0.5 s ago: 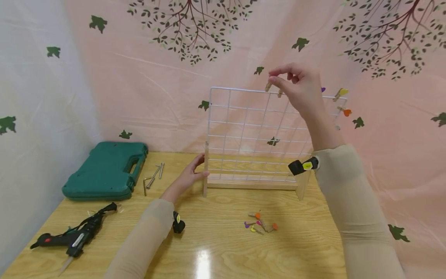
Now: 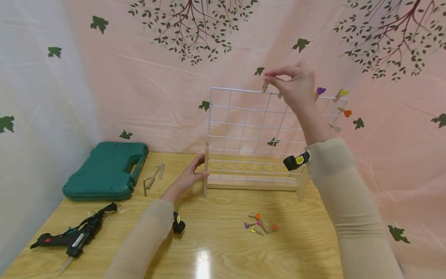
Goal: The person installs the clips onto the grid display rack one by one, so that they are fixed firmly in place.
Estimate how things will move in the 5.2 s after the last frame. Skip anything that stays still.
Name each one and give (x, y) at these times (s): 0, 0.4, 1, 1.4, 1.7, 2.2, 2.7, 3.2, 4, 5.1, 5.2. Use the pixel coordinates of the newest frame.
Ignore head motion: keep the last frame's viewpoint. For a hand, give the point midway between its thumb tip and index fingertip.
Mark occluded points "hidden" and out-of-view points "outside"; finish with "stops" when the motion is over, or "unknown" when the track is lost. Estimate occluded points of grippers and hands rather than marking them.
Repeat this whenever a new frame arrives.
wooden clip with dark orange heart: (256, 215) (256, 215) (256, 215) (256, 215) (256, 215) (253, 215) (253, 187) (253, 140) (245, 85) stops
right hand: (267, 76) (262, 81) (251, 131) (246, 190) (250, 209) (254, 215) (251, 188) (253, 136) (243, 76) (241, 104) (242, 119)

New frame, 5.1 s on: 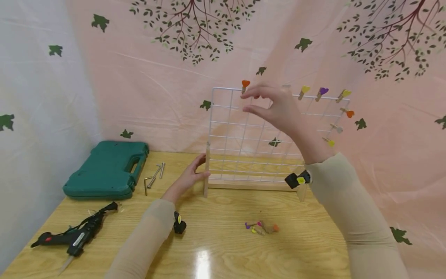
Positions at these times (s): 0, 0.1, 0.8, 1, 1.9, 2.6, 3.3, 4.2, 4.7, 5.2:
wooden clip with purple heart: (249, 226) (249, 226) (249, 226) (249, 226) (249, 209) (238, 157) (229, 87) (224, 84) stops
right hand: (244, 105) (244, 119) (249, 213) (250, 224) (246, 213) (237, 155) (228, 78) (223, 74) (224, 77) (239, 85)

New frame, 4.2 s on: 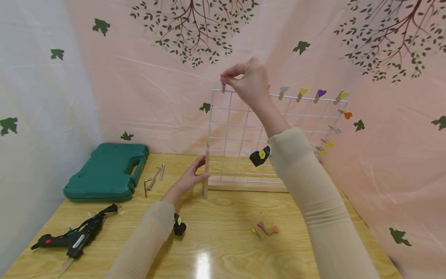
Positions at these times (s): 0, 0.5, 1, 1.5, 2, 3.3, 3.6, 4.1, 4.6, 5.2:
wooden clip with yellow heart: (256, 232) (256, 232) (256, 232) (256, 232) (256, 232) (256, 232) (256, 232) (256, 232) (252, 235) (247, 238)
left hand: (209, 164) (208, 164) (208, 164) (208, 164) (208, 164) (208, 168) (217, 185) (254, 230) (255, 237) (249, 241)
right hand: (222, 77) (223, 80) (238, 87) (278, 138) (309, 168) (307, 172) (308, 171) (307, 170) (310, 166) (310, 167)

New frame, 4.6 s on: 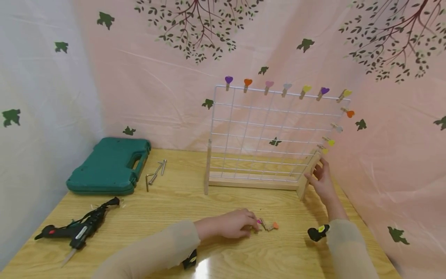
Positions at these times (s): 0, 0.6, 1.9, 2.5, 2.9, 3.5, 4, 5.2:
wooden clip with yellow heart: (252, 231) (247, 234) (233, 204) (210, 125) (207, 100) (209, 95) stops
left hand: (255, 233) (249, 237) (233, 202) (207, 122) (203, 95) (208, 92) (228, 138) (260, 226)

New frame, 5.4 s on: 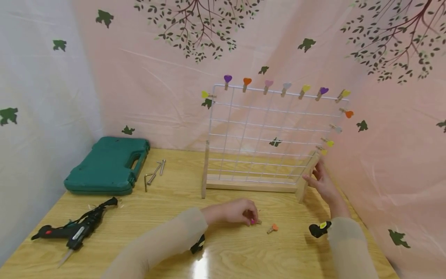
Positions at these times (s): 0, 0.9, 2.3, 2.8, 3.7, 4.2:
wooden clip with magenta heart: (255, 222) (227, 174) (206, 111) stops
left hand: (255, 224) (227, 172) (204, 109) (224, 140) (272, 232) (272, 237)

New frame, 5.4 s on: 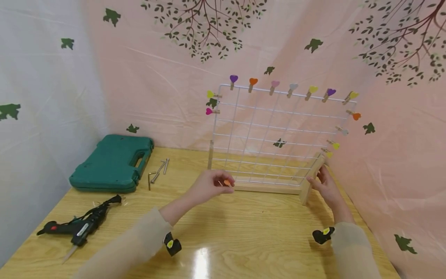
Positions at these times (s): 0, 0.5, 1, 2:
wooden clip with light orange heart: (228, 184) (209, 161) (205, 140) (212, 128)
left hand: (235, 186) (208, 160) (201, 136) (208, 124)

